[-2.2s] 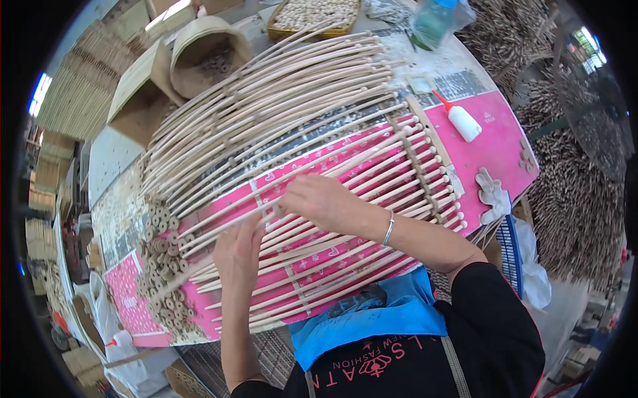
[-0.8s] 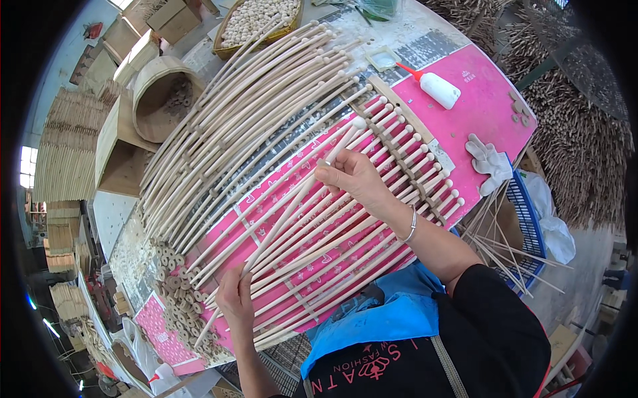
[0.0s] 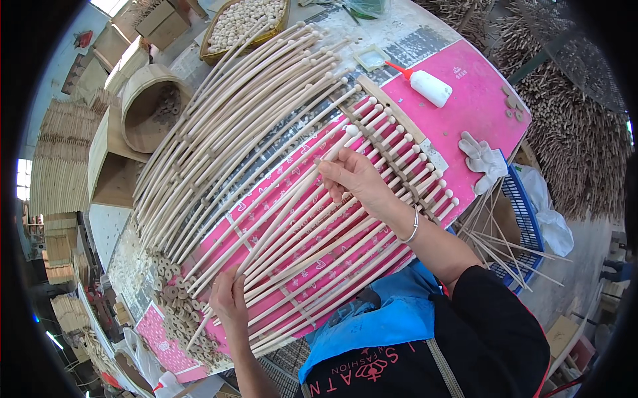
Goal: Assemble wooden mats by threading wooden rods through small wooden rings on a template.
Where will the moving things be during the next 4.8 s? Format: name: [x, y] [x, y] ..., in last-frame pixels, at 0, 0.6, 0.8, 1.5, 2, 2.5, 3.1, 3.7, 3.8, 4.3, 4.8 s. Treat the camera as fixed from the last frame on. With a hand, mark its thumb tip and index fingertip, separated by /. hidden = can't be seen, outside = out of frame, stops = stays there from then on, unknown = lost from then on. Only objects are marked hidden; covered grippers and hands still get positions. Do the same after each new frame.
wooden rod with ball tip: [265, 236] [255, 200] [257, 184] [260, 173] [241, 213] stops
wooden rod with ball tip: hidden hidden hidden hidden [242, 239] [242, 239] [234, 249] [244, 262] [245, 262] [232, 260] [243, 237]
small wooden ring: [324, 163] [337, 101] [337, 101] hidden hidden hidden hidden hidden hidden hidden hidden
small wooden ring: hidden hidden hidden hidden hidden [220, 339] [197, 349] [198, 339] [197, 339] [194, 319] [238, 241]
left hand: [239, 276]/[237, 270] [237, 222]/[235, 212] [249, 196]/[248, 187] [265, 192]/[264, 176] [246, 276]/[239, 268] [225, 338]/[215, 340] [198, 355]/[193, 347] [196, 346]/[192, 335] [196, 347]/[191, 336] [194, 325]/[189, 314] [231, 286]/[217, 274]
right hand: [320, 167]/[314, 167] [355, 132]/[351, 142] [372, 134]/[365, 141] [292, 142]/[286, 136] [289, 135]/[286, 132] [282, 147]/[268, 147] [280, 191]/[265, 193] [283, 206]/[269, 209] [285, 206]/[270, 208] [266, 226]/[249, 228] [253, 232]/[237, 230]

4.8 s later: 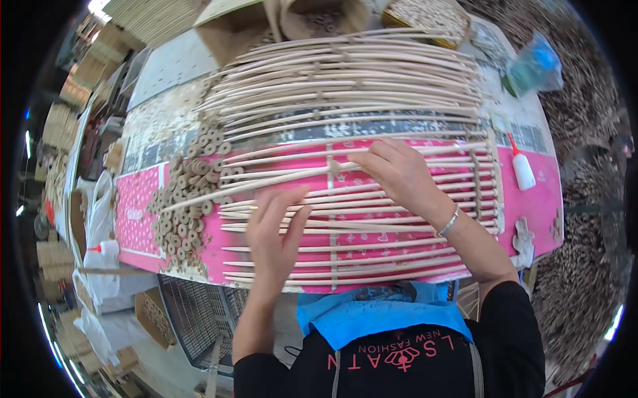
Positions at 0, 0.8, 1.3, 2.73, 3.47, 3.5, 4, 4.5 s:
wooden rod with ball tip: [334, 168] [345, 191] [338, 191] [369, 149] [365, 143] [365, 143] [368, 143] [380, 140]
small wooden ring: [334, 168] [332, 201] [417, 156] [465, 148] [470, 136] stops
left hand: [309, 201]/[305, 179] [318, 214]/[316, 206] [287, 226]/[288, 218] [340, 149]/[347, 142] [360, 146]/[366, 136] [360, 145]/[367, 133] [369, 144]/[382, 128] [367, 145]/[387, 130]
right hand: [363, 170]/[353, 158] [338, 197]/[326, 189] [421, 155]/[403, 149] [477, 148]/[464, 163] [494, 172]/[485, 171] [495, 172]/[486, 170] [498, 173]/[489, 171] [476, 146]/[473, 136]

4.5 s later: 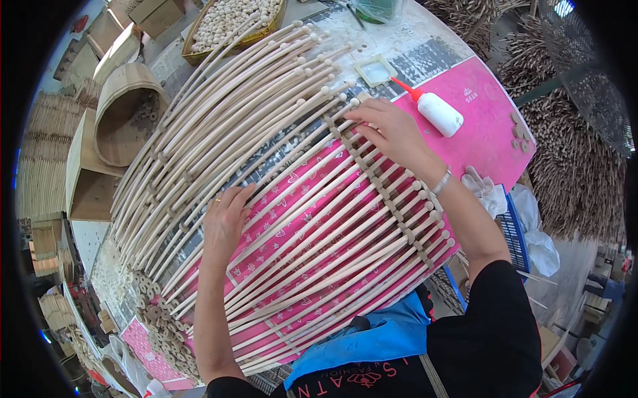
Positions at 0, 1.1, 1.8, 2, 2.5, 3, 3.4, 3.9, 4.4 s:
wooden rod with ball tip: [252, 200] [253, 200] [258, 199] [242, 221] [236, 225] [237, 232] stops
left hand: [245, 213]/[251, 187] [249, 204]/[248, 197] [252, 208]/[251, 199] [258, 200]/[258, 191] [261, 208]/[262, 194] [182, 300]/[164, 295] [169, 308]/[157, 295] [212, 274]/[192, 261] [221, 265]/[200, 250]
right hand: [359, 128]/[348, 118] [340, 135]/[334, 126] [330, 123]/[324, 118] [339, 118]/[334, 111] [348, 116]/[342, 110] [312, 144]/[303, 138] [296, 165]/[287, 161] [294, 162]/[289, 158] [293, 156]/[294, 152]

